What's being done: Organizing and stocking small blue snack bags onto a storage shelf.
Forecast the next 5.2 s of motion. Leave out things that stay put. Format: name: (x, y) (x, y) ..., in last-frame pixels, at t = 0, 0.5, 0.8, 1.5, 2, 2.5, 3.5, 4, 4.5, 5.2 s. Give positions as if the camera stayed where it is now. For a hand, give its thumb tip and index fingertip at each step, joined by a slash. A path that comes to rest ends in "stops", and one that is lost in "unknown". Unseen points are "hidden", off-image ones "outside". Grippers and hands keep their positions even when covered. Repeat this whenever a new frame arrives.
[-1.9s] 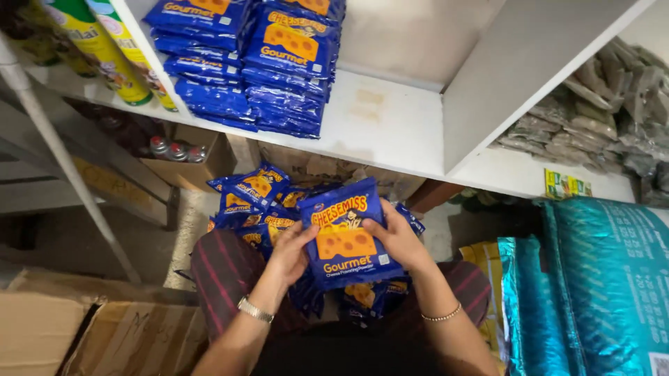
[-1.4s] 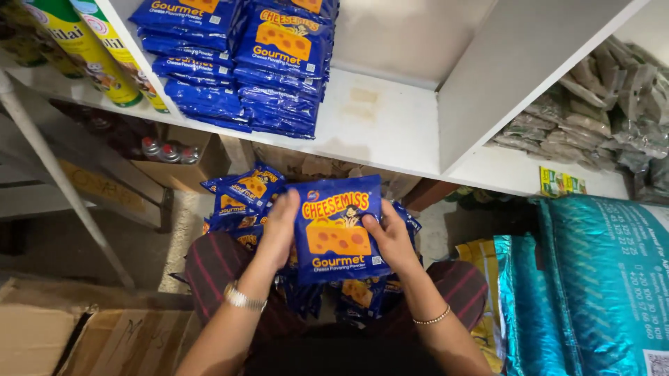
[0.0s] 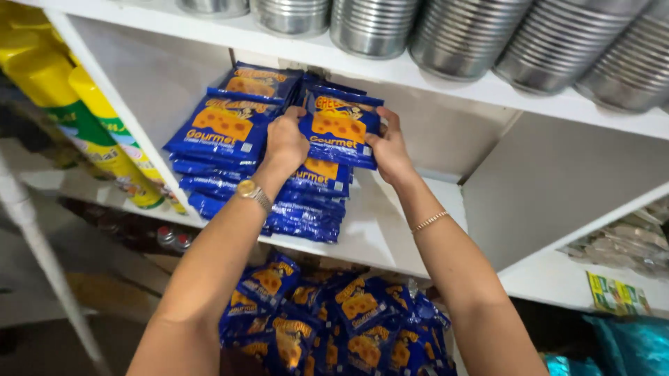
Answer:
blue Cheesemiss cheese powder bag: (340, 125) (331, 107) (332, 109) hidden hidden hidden (306, 128) stops
blue Cheesemiss cheese powder bag: outside outside outside outside outside outside outside outside (354, 368) (348, 372)
left hand: (296, 132)/(302, 110) (305, 116)/(302, 115) (308, 115)/(305, 118) (332, 327)/(351, 304) outside outside (330, 365)/(331, 361) (328, 369)/(336, 364) (316, 357)/(320, 354) (315, 361)/(322, 369)
right hand: (366, 135)/(378, 107) (347, 125)/(358, 110) (349, 126)/(361, 113) (380, 330)/(371, 318) outside outside/(377, 374) outside (403, 375)/(395, 362) (383, 370)/(387, 349) outside/(380, 350)

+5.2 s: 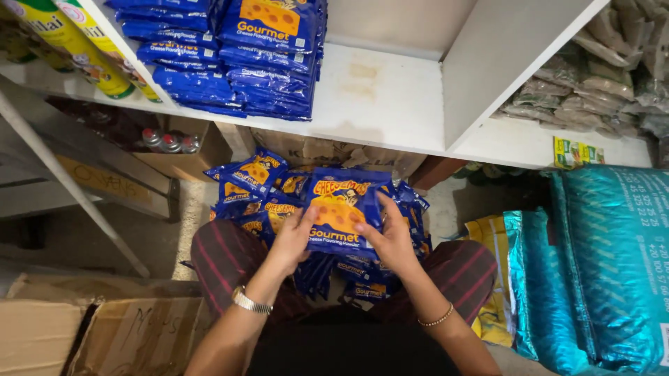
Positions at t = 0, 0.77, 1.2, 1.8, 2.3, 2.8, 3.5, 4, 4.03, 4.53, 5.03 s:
blue Cheesemiss cheese powder bag: (343, 213) (342, 223) (346, 250) (339, 233) (336, 235) (343, 215) (325, 104) outside outside outside hidden
left hand: (315, 211)/(322, 219) (320, 223)/(318, 211) (320, 209)/(325, 208) (324, 193)/(314, 197) (314, 193)/(307, 200) (318, 202)/(309, 211) (284, 122)/(273, 85) (251, 25)/(244, 16) (252, 23)/(245, 14) (295, 24)/outside unknown
right hand: (357, 226)/(370, 194) (357, 245)/(367, 202) (370, 218)/(370, 203) (363, 217)/(350, 212) (355, 218)/(353, 209) (368, 201)/(362, 195) (362, 126)/(370, 98) (312, 32)/(318, 3) (312, 31)/(320, 4) (322, 15)/(300, 20) (359, 104)/(351, 103)

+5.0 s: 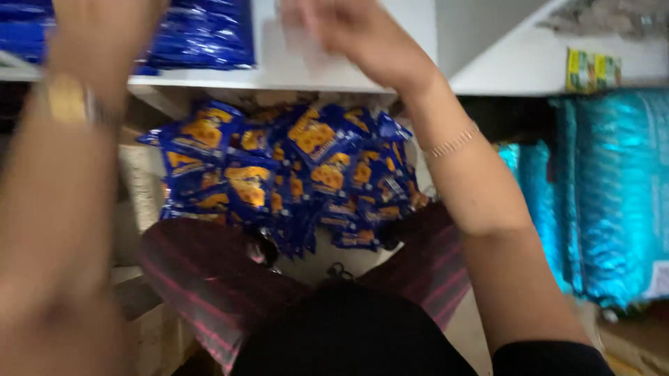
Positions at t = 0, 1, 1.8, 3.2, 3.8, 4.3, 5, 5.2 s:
blue Cheesemiss cheese powder bag: hidden (363, 160) (326, 229) (345, 242) (337, 224) (332, 196) (341, 180) (345, 178)
right hand: (312, 33)/(302, 29) (361, 181)/(363, 178) (343, 210)/(327, 210) (389, 182)/(380, 172) (373, 197)/(367, 173) (373, 191)/(368, 155) (372, 203)/(367, 169) (369, 198)/(364, 169)

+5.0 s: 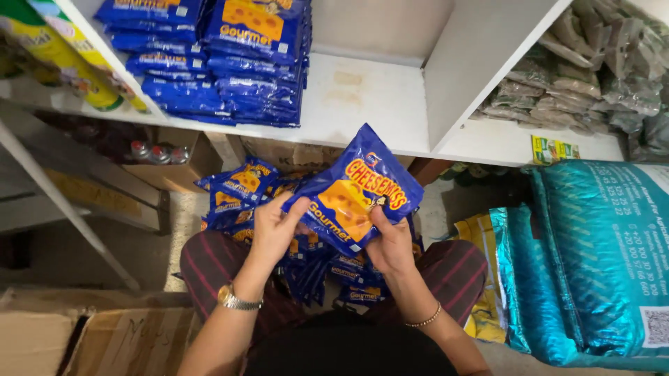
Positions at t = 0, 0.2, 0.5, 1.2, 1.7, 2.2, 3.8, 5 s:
blue Cheesemiss cheese powder bag: (354, 193) (357, 192) (349, 192) (338, 201) (341, 207) (330, 212) outside hidden
left hand: (307, 203)/(309, 208) (299, 201)/(311, 205) (298, 199)/(307, 206) (322, 195)/(316, 192) (317, 204)/(312, 203) (313, 198)/(305, 185) outside (325, 268)/(324, 246)
right hand: (376, 209)/(374, 188) (374, 206)/(371, 188) (368, 208)/(365, 190) (362, 194)/(366, 179) (368, 198)/(366, 187) (350, 209)/(356, 182) outside (386, 224)/(386, 232)

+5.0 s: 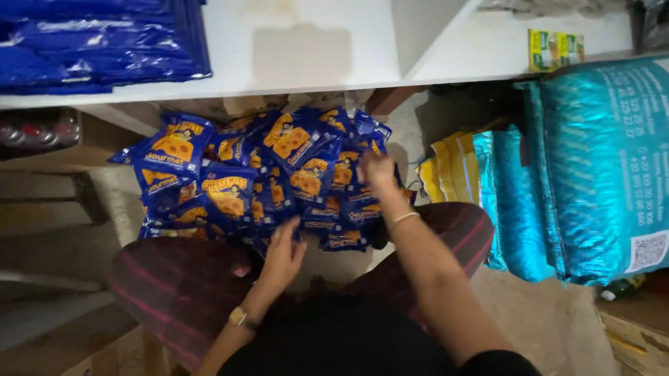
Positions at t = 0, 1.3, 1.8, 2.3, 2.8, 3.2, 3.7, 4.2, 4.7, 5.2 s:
blue Cheesemiss cheese powder bag: (370, 157) (294, 242) (278, 258) (279, 256) (272, 250) (275, 255) (285, 258) (277, 249) (271, 231) (270, 228)
left hand: (301, 244)/(294, 220) (257, 230)/(241, 205) (255, 223)/(236, 223) (231, 218)/(232, 221) (226, 224)/(219, 223) (251, 226)/(242, 217) (264, 234)/(267, 231) (214, 213)/(238, 214) (245, 227)/(247, 213) (239, 217)/(239, 214)
right hand: (363, 162)/(364, 171) (351, 209)/(341, 191) (317, 214)/(289, 209) (325, 206)/(294, 200) (321, 212)/(306, 207) (321, 209)/(311, 208) (327, 213)/(317, 214) (318, 244)/(303, 211) (300, 243)/(296, 211) (293, 258)/(296, 211)

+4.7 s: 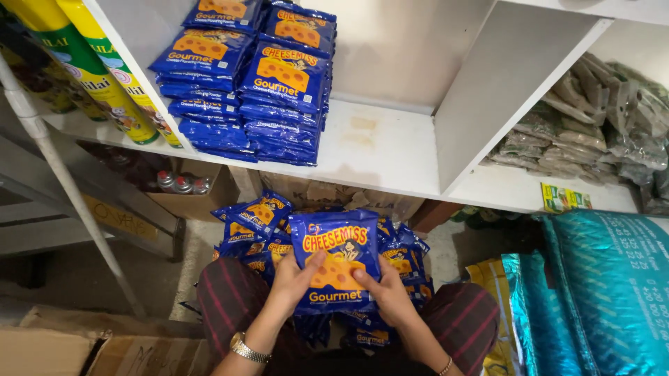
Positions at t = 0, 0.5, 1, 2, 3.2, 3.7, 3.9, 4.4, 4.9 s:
blue Cheesemiss cheese powder bag: (336, 262) (335, 260) (354, 248) (366, 247) (374, 226) (377, 227) (372, 233) (366, 236) (348, 269)
left hand: (320, 252)/(321, 247) (317, 246)/(313, 249) (330, 267)/(321, 268) (325, 271)/(327, 282) (356, 279)/(355, 286) (327, 245)/(332, 248) (302, 222)/(314, 233) (295, 226)/(307, 219) (300, 223)/(305, 237)
right hand: (356, 273)/(355, 254) (348, 284)/(356, 252) (361, 276)/(368, 249) (384, 261)/(369, 248) (382, 247)/(375, 233) (381, 247)/(373, 230) (377, 254)/(373, 235) (378, 259)/(368, 242) (406, 233)/(397, 237)

